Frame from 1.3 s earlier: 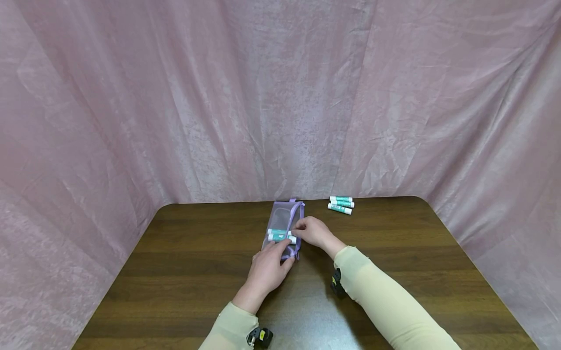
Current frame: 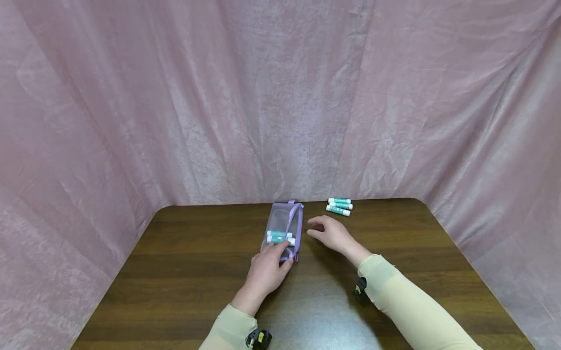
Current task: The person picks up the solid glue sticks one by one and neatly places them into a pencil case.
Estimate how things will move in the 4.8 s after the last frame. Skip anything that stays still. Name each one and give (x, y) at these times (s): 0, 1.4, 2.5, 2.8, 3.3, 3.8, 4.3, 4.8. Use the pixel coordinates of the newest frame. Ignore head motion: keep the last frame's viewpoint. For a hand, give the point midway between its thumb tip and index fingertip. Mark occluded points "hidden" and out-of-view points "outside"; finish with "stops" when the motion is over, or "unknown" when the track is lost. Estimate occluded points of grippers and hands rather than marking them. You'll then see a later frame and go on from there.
right hand: (306, 226) (341, 215) (342, 215) (341, 214) (342, 214) (342, 219) stops

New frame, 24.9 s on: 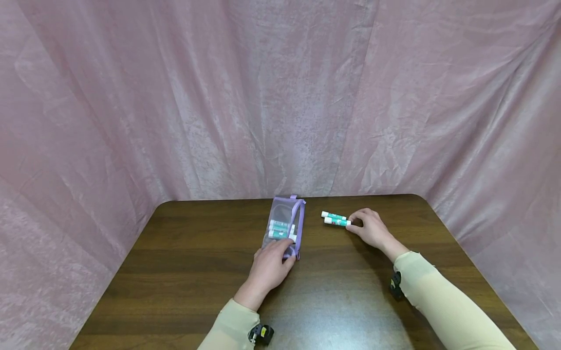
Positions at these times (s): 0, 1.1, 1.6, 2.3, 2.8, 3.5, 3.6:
green and white glue stick: (337, 222) (323, 218) (316, 219) (307, 221) (300, 220) (293, 220) (293, 220)
right hand: (344, 224) (331, 221) (324, 223) (315, 224) (308, 222) (301, 222) (301, 222)

